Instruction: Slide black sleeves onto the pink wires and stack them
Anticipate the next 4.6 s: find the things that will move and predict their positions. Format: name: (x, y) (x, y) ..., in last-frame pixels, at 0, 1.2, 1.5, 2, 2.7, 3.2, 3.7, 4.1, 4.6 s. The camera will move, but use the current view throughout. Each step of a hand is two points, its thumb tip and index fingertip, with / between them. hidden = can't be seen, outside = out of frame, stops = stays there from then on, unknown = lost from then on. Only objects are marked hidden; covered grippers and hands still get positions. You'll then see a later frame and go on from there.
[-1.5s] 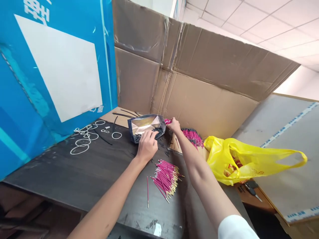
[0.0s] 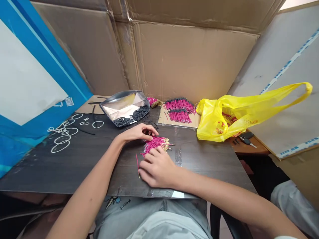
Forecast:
small bunch of pink wires: hidden hidden hidden (162, 140) (160, 136) (161, 135) (162, 132) (164, 133) (165, 132)
left hand: (154, 139)/(158, 136) (159, 135)/(157, 138) (159, 143)/(157, 144) (160, 143)/(161, 143) (160, 137)/(156, 140) (161, 135)/(158, 139) (164, 133)/(163, 134) (167, 136)/(167, 137) (168, 135)/(163, 141)
right hand: (138, 173)/(144, 168) (163, 138)/(167, 139) (169, 150)/(173, 147) (171, 145)/(173, 145) (167, 139)/(169, 142) (166, 135)/(167, 140) (166, 134)/(164, 137) (168, 131)/(166, 132) (171, 128)/(169, 130)

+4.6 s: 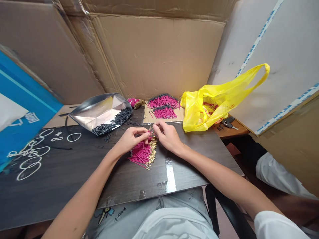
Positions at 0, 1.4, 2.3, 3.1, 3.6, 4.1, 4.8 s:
small bunch of pink wires: (149, 132) (144, 132) (145, 133) (126, 125) (142, 133) (145, 135) (145, 134)
small bunch of black sleeves: hidden hidden hidden (138, 129) (150, 134) stops
left hand: (151, 134)/(149, 142) (148, 133)/(146, 137) (147, 133)/(146, 136) (128, 125)/(131, 127) (146, 134)/(144, 139) stops
right hand: (154, 127)/(153, 129) (150, 131)/(149, 132) (149, 132)/(149, 133) (140, 132)/(140, 129) (151, 137)/(154, 139) stops

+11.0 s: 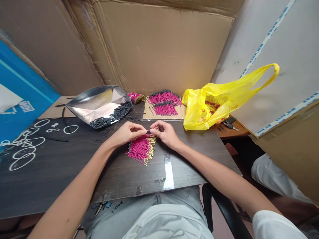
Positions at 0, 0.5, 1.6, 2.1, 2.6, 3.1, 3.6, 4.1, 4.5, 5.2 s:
small bunch of pink wires: (146, 132) (145, 131) (146, 129) (146, 131) (145, 127) (147, 129) (146, 132) (148, 131) (148, 130) (152, 106)
left hand: (149, 133)/(145, 138) (148, 132)/(144, 138) (149, 132)/(143, 137) (149, 133)/(144, 137) (148, 129)/(145, 133) (150, 130)/(146, 135) (150, 131)/(146, 137) (150, 131)/(148, 137) (149, 130)/(151, 133) (153, 104)/(152, 106)
right hand: (149, 130)/(151, 129) (151, 130)/(150, 131) (150, 127)/(153, 135) (150, 129)/(156, 133) (151, 127)/(155, 131) (152, 125)/(156, 130) (151, 133)/(153, 130) (155, 133)/(155, 132) (155, 131)/(156, 131) (155, 122)/(156, 124)

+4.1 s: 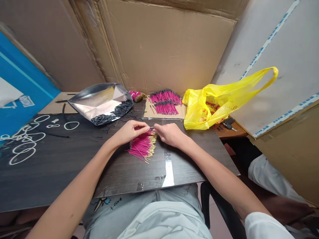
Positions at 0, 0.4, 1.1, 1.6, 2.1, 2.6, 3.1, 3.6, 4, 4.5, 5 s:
small bunch of pink wires: (149, 129) (150, 128) (154, 105) (158, 106) (153, 105) (152, 109) stops
left hand: (151, 129)/(149, 135) (151, 129)/(152, 131) (154, 103)/(153, 105) (158, 103)/(155, 106) (153, 102)/(151, 104) (139, 121)/(140, 122) (149, 135)/(147, 135) (149, 131)/(146, 134) (150, 128)/(147, 131) (151, 129)/(150, 129) (153, 130)/(151, 130)
right hand: (156, 131)/(156, 131) (156, 130)/(157, 130) (156, 121)/(157, 122) (157, 122)/(156, 124) (163, 121)/(160, 121) (168, 126)/(161, 113) (162, 126)/(160, 117) (160, 123)/(158, 121) (158, 123)/(155, 127) (153, 126)/(155, 133) (155, 126)/(153, 128)

